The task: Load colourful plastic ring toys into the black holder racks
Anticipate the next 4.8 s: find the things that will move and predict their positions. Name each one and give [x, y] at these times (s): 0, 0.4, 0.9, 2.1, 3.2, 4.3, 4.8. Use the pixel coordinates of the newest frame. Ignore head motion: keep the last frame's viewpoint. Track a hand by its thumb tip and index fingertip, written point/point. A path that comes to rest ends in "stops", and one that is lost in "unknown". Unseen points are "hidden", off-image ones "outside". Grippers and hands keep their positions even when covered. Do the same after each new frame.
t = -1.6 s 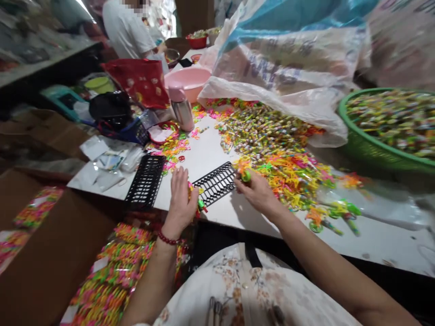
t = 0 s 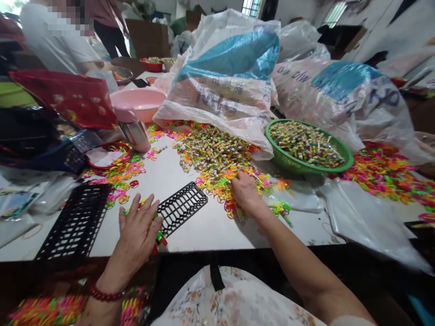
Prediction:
black slotted holder rack: [176, 211] [178, 209] [175, 208] [179, 208] [184, 199] [179, 204] [178, 203]
green and yellow ring toy: hidden hidden [179, 217] [167, 230] [167, 230] hidden hidden
pink and yellow ring toy: hidden hidden hidden hidden hidden [177, 218] [175, 227]
left hand: [156, 219]/[160, 202] [163, 226]/[166, 203] [158, 224]/[160, 201] [165, 220]/[167, 201] [166, 215]/[166, 195] [166, 218]/[167, 195] [170, 220]/[177, 201]
right hand: [232, 185]/[231, 187] [220, 179]/[219, 181] [174, 221]/[174, 223] [215, 182]/[213, 183] [162, 211]/[157, 209] [172, 225]/[174, 230] [176, 226]/[171, 227]

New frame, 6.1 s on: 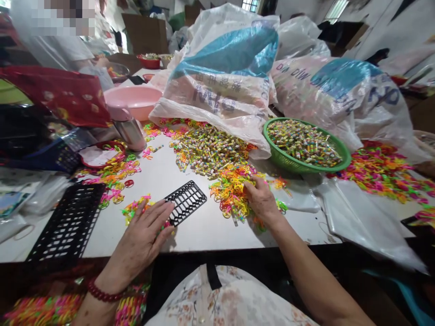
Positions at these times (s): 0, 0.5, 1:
black slotted holder rack: [178, 205] [169, 208] [173, 204]
yellow ring toy: [247, 184] [177, 194] [165, 194]
left hand: [168, 226]/[175, 208] [158, 213]/[155, 191] [156, 213]/[152, 190]
right hand: [249, 189]/[242, 183] [169, 203]/[174, 203] [164, 201]/[164, 202]

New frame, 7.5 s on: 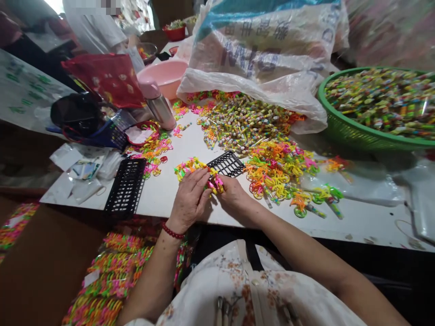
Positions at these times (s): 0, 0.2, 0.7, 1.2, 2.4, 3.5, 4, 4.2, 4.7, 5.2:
black slotted holder rack: [219, 169] [218, 167] [219, 167] [220, 168] [219, 167] [221, 167] [219, 168] [224, 171] [224, 177] [214, 183]
pink and yellow ring toy: [216, 183] [215, 181] [215, 182] [216, 185] [215, 186] [214, 185] [213, 193] [213, 197] stops
orange and red ring toy: hidden hidden hidden hidden hidden hidden hidden hidden [282, 184] [222, 167]
left hand: [209, 189]/[214, 173] [209, 190]/[214, 173] [211, 186]/[213, 167] [214, 183]/[219, 169] [213, 182]/[219, 169] [208, 181]/[218, 163] [212, 182]/[218, 174] [212, 183]/[220, 172] [214, 188]/[220, 179] [206, 179]/[206, 161]

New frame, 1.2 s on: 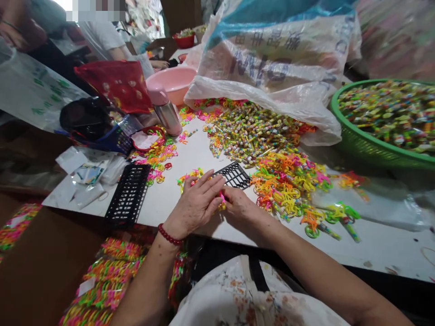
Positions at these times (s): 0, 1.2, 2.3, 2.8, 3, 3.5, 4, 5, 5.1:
black slotted holder rack: [226, 179] [224, 178] [227, 178] [225, 180] [230, 183] [229, 189] [219, 196] [229, 197] [229, 197]
pink and yellow ring toy: [222, 199] [220, 199] [219, 199] [219, 209] [218, 214] stops
orange and red ring toy: hidden hidden hidden hidden hidden [294, 202] [228, 180] [219, 190] [219, 190]
left hand: [219, 196]/[225, 180] [218, 194]/[225, 181] [213, 193]/[224, 174] [217, 195]/[223, 185] [217, 195]/[226, 184] [219, 201]/[226, 191] [211, 191]/[212, 171] [214, 193]/[216, 175] [214, 192]/[218, 175]

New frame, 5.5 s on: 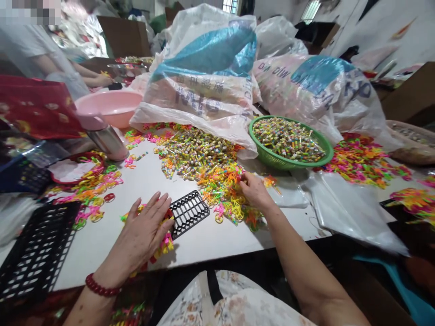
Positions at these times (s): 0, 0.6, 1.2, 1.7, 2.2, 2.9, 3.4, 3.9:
pink and red ring toy: [241, 178] [218, 179] [181, 226] [181, 225] [180, 229] [178, 235] stops
orange and yellow ring toy: hidden hidden hidden hidden hidden [217, 184] [180, 199] [174, 206]
left hand: [169, 221]/[173, 200] [167, 219]/[170, 200] [166, 218]/[173, 197] [175, 231]/[186, 214] [177, 232]/[183, 221] [170, 212]/[171, 196] [168, 214]/[169, 188] [169, 213]/[172, 190]
right hand: [240, 182]/[237, 182] [211, 185]/[211, 186] [175, 230]/[177, 234] [181, 230]/[176, 231] [175, 236]/[170, 229] [220, 191]/[217, 194] [175, 206]/[172, 204] [176, 209]/[174, 213]

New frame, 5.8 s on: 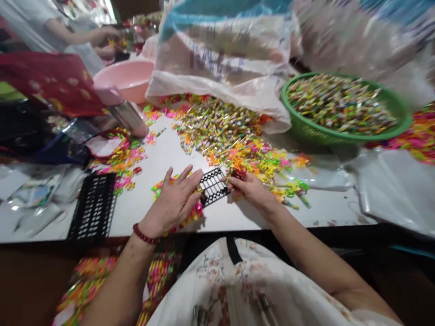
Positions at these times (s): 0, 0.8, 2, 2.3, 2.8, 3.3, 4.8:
orange and red ring toy: [239, 176] [208, 202] [204, 207] stops
yellow and green ring toy: hidden hidden [254, 169] [204, 176] [202, 185] [203, 187] hidden
left hand: [197, 196]/[204, 177] [200, 201]/[209, 182] [196, 191]/[198, 170] [195, 190]/[194, 167] [200, 192]/[203, 173] [202, 195]/[205, 177] [201, 198]/[208, 181]
right hand: [226, 180]/[225, 181] [206, 207]/[203, 207] [244, 173]/[244, 174] [199, 180]/[201, 182] [201, 188]/[198, 186] [242, 168]/[245, 167] [213, 197]/[216, 193]

